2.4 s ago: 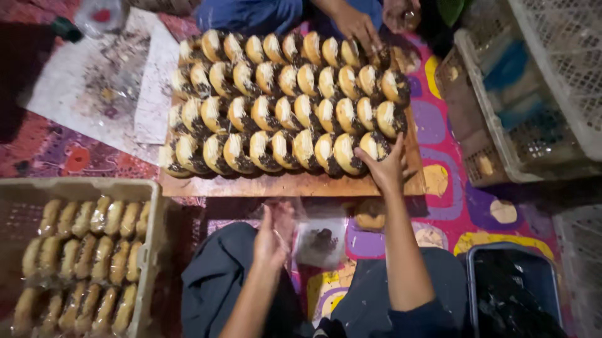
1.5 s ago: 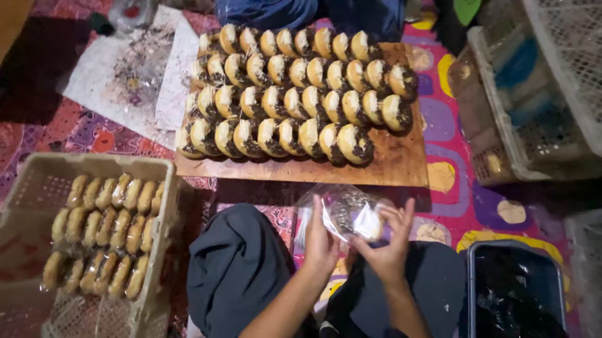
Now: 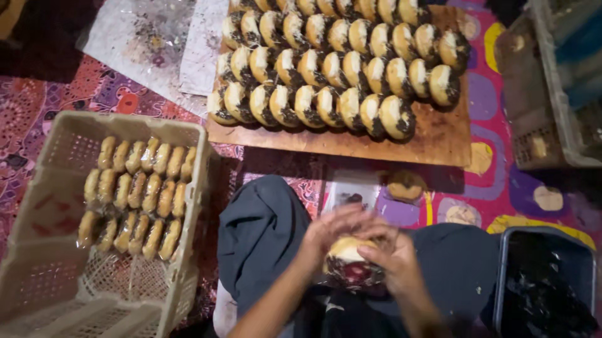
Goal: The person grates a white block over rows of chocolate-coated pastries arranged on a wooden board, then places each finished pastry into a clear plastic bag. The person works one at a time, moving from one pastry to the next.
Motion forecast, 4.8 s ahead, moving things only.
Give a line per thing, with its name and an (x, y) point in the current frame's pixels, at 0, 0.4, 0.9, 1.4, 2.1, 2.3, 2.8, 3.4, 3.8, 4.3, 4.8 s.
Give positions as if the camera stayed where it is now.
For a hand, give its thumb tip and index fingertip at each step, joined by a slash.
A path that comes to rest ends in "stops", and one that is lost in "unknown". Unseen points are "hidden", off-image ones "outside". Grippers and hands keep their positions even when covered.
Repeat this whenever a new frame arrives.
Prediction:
chocolate and cheese donut: (353, 262) (278, 203) (371, 181) (411, 187) stops
chocolate and cheese donut: (398, 117) (398, 117) (398, 117) (398, 117) (410, 122) (426, 125) (397, 184) (359, 205) (385, 245) (380, 270) (368, 292)
clear plastic bag: (352, 264) (281, 210) (371, 184) (411, 186) stops
clear plastic bag: hidden hidden hidden (346, 198) (316, 193) (296, 190) (324, 166) (353, 205) (380, 241) (376, 268) (368, 296)
left hand: (333, 216)/(357, 212) (262, 222)/(261, 222) (313, 221)/(306, 202) (334, 213)/(328, 179) (293, 173)/(309, 171) (274, 176)/(291, 172) (307, 154)/(323, 150) (358, 194)/(365, 190) (374, 223)/(386, 228) (369, 244)/(384, 245) (363, 270)/(377, 263)
right hand: (367, 251)/(365, 238) (310, 212)/(309, 210) (379, 189)/(389, 181) (339, 191)/(343, 186) (397, 133)/(449, 111) (419, 161)/(469, 117) (383, 209)/(464, 178) (391, 228)/(436, 198) (404, 250)/(394, 226) (395, 264)/(390, 243) (401, 271)/(384, 213)

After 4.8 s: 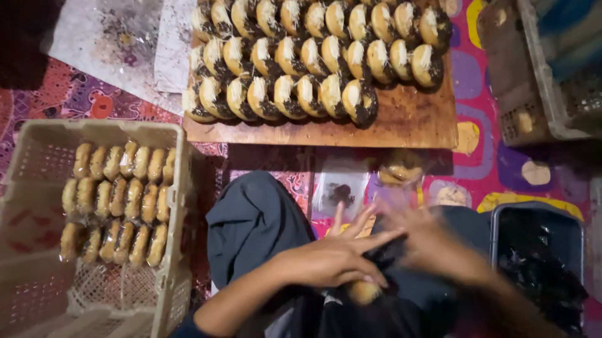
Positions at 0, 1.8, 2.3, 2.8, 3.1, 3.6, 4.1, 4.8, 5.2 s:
chocolate and cheese donut: (400, 167) (416, 176) (132, 263) (137, 285) (139, 295) stops
chocolate and cheese donut: (365, 286) (415, 170) (117, 255) (121, 285) (122, 299) stops
chocolate and cheese donut: (359, 101) (359, 101) (359, 101) (359, 101) (359, 101) (359, 101) (359, 101) (359, 101) (391, 132)
wrapped donut: (400, 177) (418, 184) (150, 271) (143, 286) (139, 294) (139, 294) hidden hidden hidden
clear plastic bag: (400, 168) hidden (140, 258) hidden hidden hidden hidden hidden hidden
clear plastic bag: (365, 286) (416, 170) (119, 254) hidden hidden hidden hidden hidden hidden
clear plastic bag: hidden hidden hidden hidden hidden (339, 205) (339, 196) (318, 192) (271, 185)
left hand: (359, 260)/(373, 252) (403, 164)/(394, 164) (177, 283)/(125, 265) (181, 258)/(144, 245) (343, 205)/(339, 178) (325, 195)/(328, 178) (329, 194)/(335, 176) (283, 170)/(300, 168) (247, 172)/(266, 168)
right hand: (397, 256)/(379, 199) (425, 168)/(419, 163) (376, 181)/(378, 172) (359, 194)/(364, 185) (352, 198)/(360, 187) (348, 170)/(354, 165) (347, 185)/(350, 176) (342, 189)/(359, 158) (392, 155)/(426, 110)

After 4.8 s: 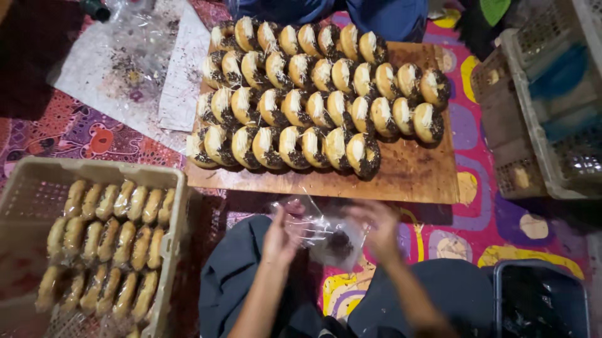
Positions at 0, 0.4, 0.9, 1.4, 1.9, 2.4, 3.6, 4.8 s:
chocolate and cheese donut: (363, 155) (384, 171) (381, 226) (344, 217) (361, 284) (349, 318) (395, 221) hidden
chocolate and cheese donut: (338, 149) (338, 149) (338, 149) (338, 149) (338, 149) (338, 149) (338, 149) (360, 167)
clear plastic bag: (315, 228) (269, 221) (310, 210) (344, 227) (359, 285) (350, 321) (395, 221) hidden
left hand: (281, 206)/(298, 204) (246, 208)/(265, 204) (285, 198)/(304, 189) (336, 218)/(344, 209) (350, 263)/(363, 265) (362, 322)/(381, 313) (326, 243)/(324, 214) (230, 216)/(248, 207)
right hand: (339, 226)/(354, 195) (385, 193)/(414, 152) (369, 239)/(442, 208) (359, 253)/(411, 215) (384, 283)/(376, 264) (374, 325)/(356, 298) (390, 216)/(406, 215) (359, 189)/(386, 149)

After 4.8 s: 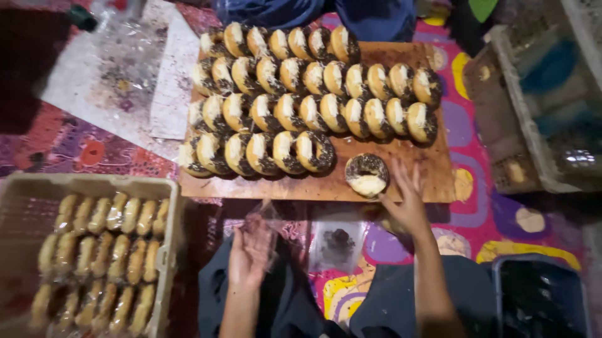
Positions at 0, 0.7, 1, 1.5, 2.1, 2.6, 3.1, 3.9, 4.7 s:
chocolate and cheese donut: (367, 176) (352, 250) (345, 259) outside outside (272, 266) (401, 236) (405, 234) (405, 234)
chocolate and cheese donut: (314, 151) (314, 151) (314, 151) (314, 151) (314, 151) (314, 151) (314, 151) (314, 151) (364, 195)
clear plastic bag: (261, 233) (339, 238) (343, 256) outside outside (274, 271) (400, 236) (405, 234) (405, 234)
clear plastic bag: hidden hidden hidden hidden hidden hidden hidden (305, 250) (294, 232)
left hand: (238, 227)/(256, 218) (322, 229)/(330, 221) (344, 242)/(358, 238) (366, 311)/(376, 311) (308, 284)/(323, 284) (254, 288)/(252, 281) (328, 260)/(319, 227) (284, 231)/(296, 233) (264, 220)/(285, 208)
right hand: (366, 197)/(392, 157) (347, 272)/(406, 226) (381, 266)/(408, 247) (395, 313)/(395, 301) (351, 307)/(342, 294) (301, 260)/(301, 262) (395, 223)/(405, 213) (331, 255)/(329, 234) (351, 205)/(407, 174)

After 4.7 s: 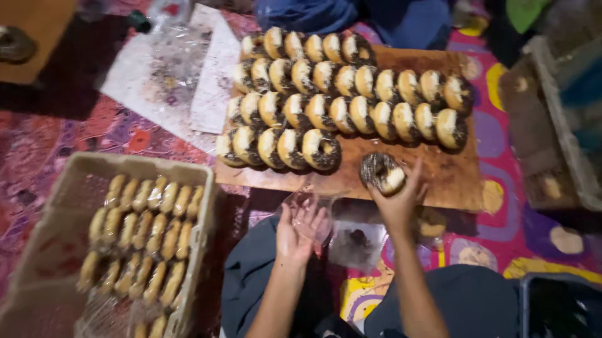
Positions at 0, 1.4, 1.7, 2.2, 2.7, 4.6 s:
chocolate and cheese donut: (430, 228) (430, 228) (430, 228) (430, 228) (430, 228) outside
chocolate and cheese donut: (430, 221) (430, 221) (430, 221) (430, 221) (430, 221) outside
chocolate and cheese donut: (382, 174) (381, 331) outside (312, 317) (268, 267) outside
clear plastic bag: (309, 218) (377, 305) outside (317, 305) (272, 269) hidden
left hand: (280, 205)/(300, 195) (373, 308)/(372, 260) (357, 335)/(380, 294) (291, 274)/(300, 271) (251, 280)/(250, 280) (174, 289)/(146, 277)
right hand: (365, 191)/(421, 162) (381, 308)/(385, 298) (427, 320)/(414, 267) (332, 274)/(324, 271) (298, 263)/(298, 265) unknown

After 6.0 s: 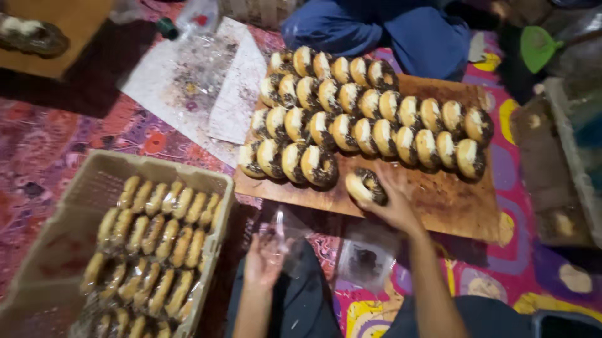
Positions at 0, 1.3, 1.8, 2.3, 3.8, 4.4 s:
chocolate and cheese donut: (366, 188) (388, 291) outside (369, 337) (437, 264) (437, 264)
clear plastic bag: (278, 239) (379, 277) outside (369, 329) (437, 264) (437, 264)
clear plastic bag: hidden hidden hidden hidden (367, 275) (268, 243)
left hand: (254, 234)/(271, 229) (369, 264)/(370, 253) outside (341, 298)/(351, 301) (357, 268)/(343, 238) (240, 230)/(257, 225)
right hand: (357, 203)/(381, 161) (405, 272)/(402, 261) (419, 334)/(408, 303) (391, 298)/(375, 289) (353, 254)/(355, 251) (306, 178)/(347, 148)

